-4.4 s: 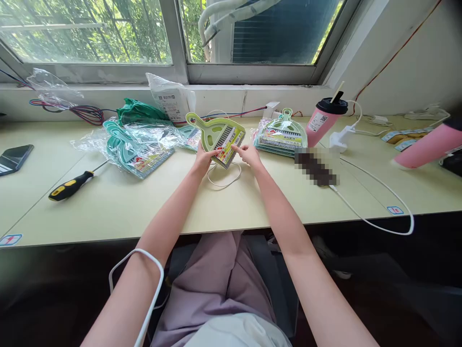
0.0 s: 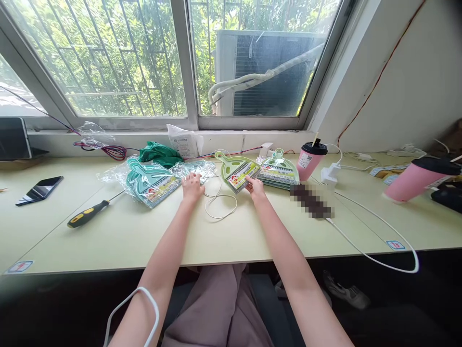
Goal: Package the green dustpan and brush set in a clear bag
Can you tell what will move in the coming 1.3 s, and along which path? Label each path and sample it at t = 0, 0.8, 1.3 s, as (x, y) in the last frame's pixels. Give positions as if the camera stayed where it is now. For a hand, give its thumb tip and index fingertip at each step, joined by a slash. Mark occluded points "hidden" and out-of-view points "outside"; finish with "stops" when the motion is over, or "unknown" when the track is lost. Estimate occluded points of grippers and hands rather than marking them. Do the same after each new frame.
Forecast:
green dustpan and brush set: (238, 172) (225, 184) (226, 179)
clear plastic bag: (195, 171) (191, 170) (193, 158)
left hand: (202, 185)/(201, 177) (185, 177)/(187, 176) (187, 170)/(190, 169)
right hand: (245, 176)/(247, 175) (234, 185)/(234, 183) (233, 181)/(234, 180)

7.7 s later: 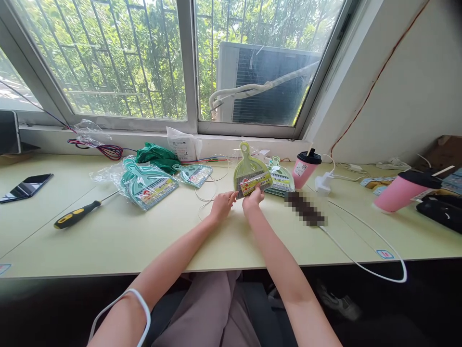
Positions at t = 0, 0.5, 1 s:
left hand: (238, 191)/(236, 204) (233, 191)/(233, 191) (232, 188)/(232, 189)

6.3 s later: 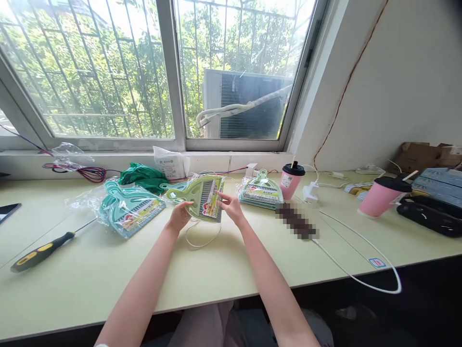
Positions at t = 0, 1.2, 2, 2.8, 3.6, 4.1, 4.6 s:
green dustpan and brush set: (202, 197) (215, 189) (216, 188) (216, 194) (218, 194) (216, 193) (214, 190)
clear plastic bag: (201, 196) (215, 189) (217, 189) (217, 196) (218, 198) (216, 196) (215, 192)
left hand: (193, 202)/(193, 200) (212, 197)/(209, 196) (217, 200)/(214, 197) (218, 207)/(214, 202) (218, 208)/(213, 202) (217, 208)/(212, 203) (210, 206)/(208, 198)
right hand: (215, 202)/(215, 192) (222, 198)/(241, 187) (223, 197)/(243, 189) (223, 202)/(239, 195) (223, 205)/(237, 197) (224, 204)/(237, 197) (232, 196)/(238, 196)

